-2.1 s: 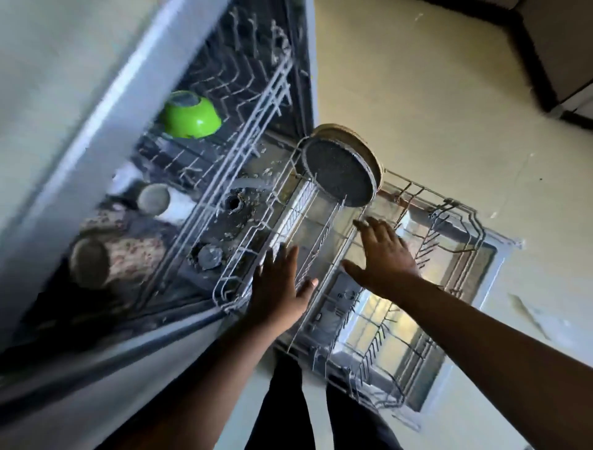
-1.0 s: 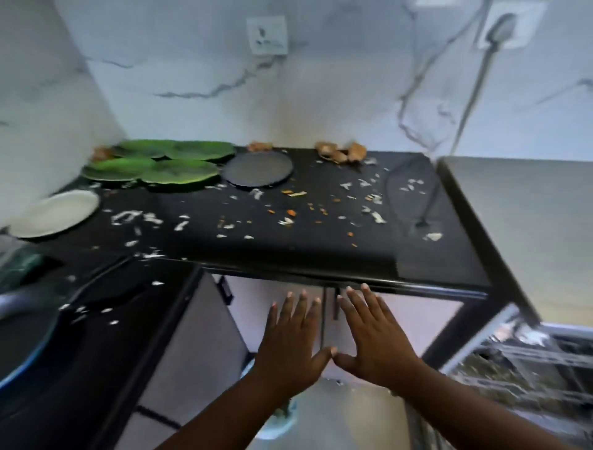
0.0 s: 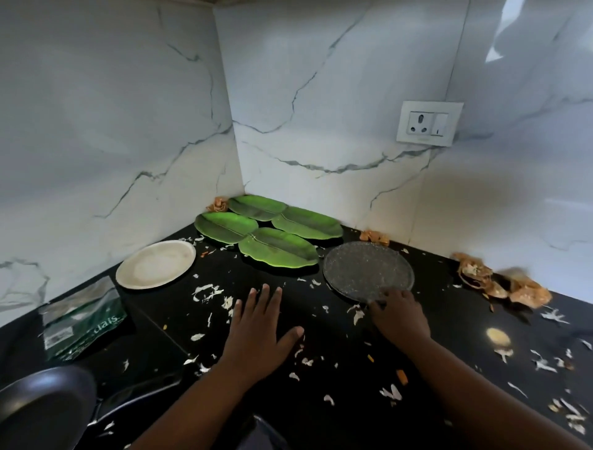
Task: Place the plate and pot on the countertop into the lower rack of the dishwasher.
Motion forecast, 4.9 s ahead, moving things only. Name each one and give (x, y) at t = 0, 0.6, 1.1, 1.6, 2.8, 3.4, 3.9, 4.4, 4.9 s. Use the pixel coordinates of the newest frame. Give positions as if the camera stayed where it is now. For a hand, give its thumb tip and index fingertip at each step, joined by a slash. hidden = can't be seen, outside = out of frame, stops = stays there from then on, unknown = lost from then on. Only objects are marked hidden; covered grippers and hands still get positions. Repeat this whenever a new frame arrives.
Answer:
small white plate: (156, 264) (155, 263) (156, 258) (205, 229) hidden hidden hidden hidden hidden
left hand: (301, 326)/(276, 282) (159, 271)/(131, 284) (149, 271)/(136, 280) (197, 250)/(193, 242) unknown
right hand: (371, 302)/(383, 295) (396, 293)/(398, 301) (398, 286)/(402, 285) (409, 291)/(407, 289) unknown

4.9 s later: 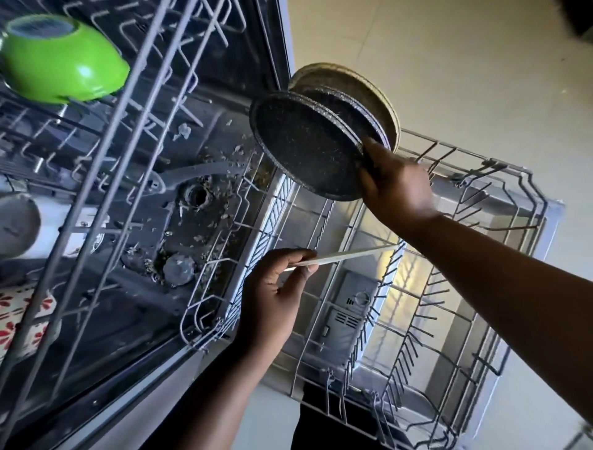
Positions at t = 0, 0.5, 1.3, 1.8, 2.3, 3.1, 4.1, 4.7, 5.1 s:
grey speckled plate: (309, 146) (318, 168) (329, 169) stops
small white plate: (343, 256) (329, 254) (302, 179) (295, 197) (309, 209) stops
left hand: (312, 264)/(312, 255) (302, 254)/(307, 244) (284, 251)/(250, 213) (300, 276)/(270, 235) (318, 376)/(255, 289) unknown
right hand: (361, 165)/(360, 136) (357, 179)/(378, 152) (332, 193)/(332, 181) (316, 206)/(334, 192) (332, 306)/(349, 243) outside unknown

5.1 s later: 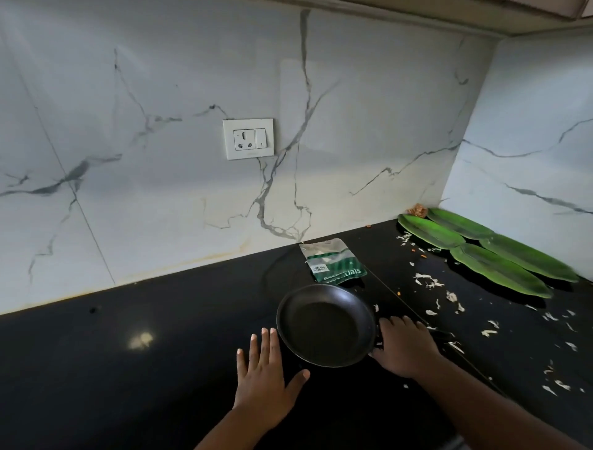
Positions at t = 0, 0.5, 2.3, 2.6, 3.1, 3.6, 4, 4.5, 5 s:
blue frying pan with black interior: (326, 325) (369, 310) hidden hidden hidden hidden hidden hidden hidden
left hand: (305, 365)/(270, 325) (330, 348)/(312, 306) unknown
right hand: (368, 344)/(380, 317) (400, 366)/(413, 347) unknown

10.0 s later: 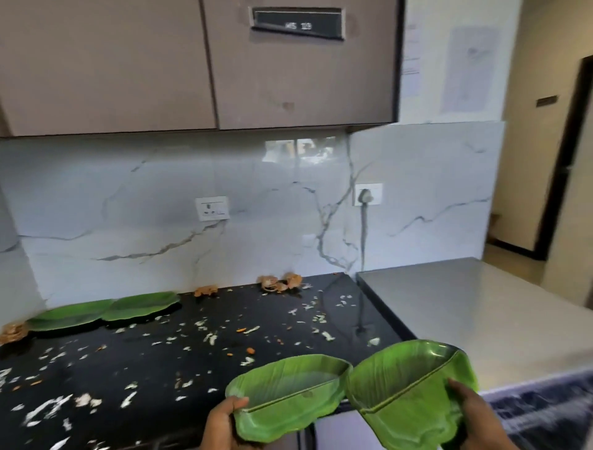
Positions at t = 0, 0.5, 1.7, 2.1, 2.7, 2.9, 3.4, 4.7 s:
green leaf-shaped plate: (289, 395) outside hidden outside outside outside outside hidden
green leaf-shaped plate: (411, 392) outside outside outside outside outside outside hidden
left hand: (251, 405)/(272, 397) outside unknown
right hand: (445, 384)/(430, 379) outside outside outside outside outside outside outside/(271, 406)

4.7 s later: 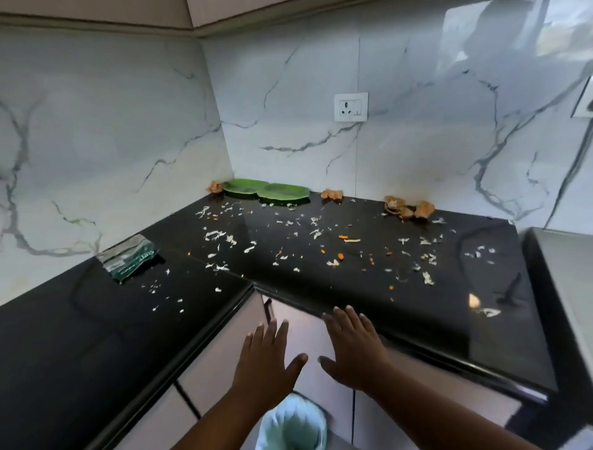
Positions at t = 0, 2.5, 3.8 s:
green leaf-shaped plate: (245, 186) (239, 170) (377, 223)
green leaf-shaped plate: (284, 192) (267, 167) (506, 288)
left hand: (305, 357)/(284, 314) (251, 187)/(249, 186) (354, 220)/(368, 229)
right hand: (316, 351)/(324, 305) (283, 191)/(280, 191) (590, 316)/(549, 315)

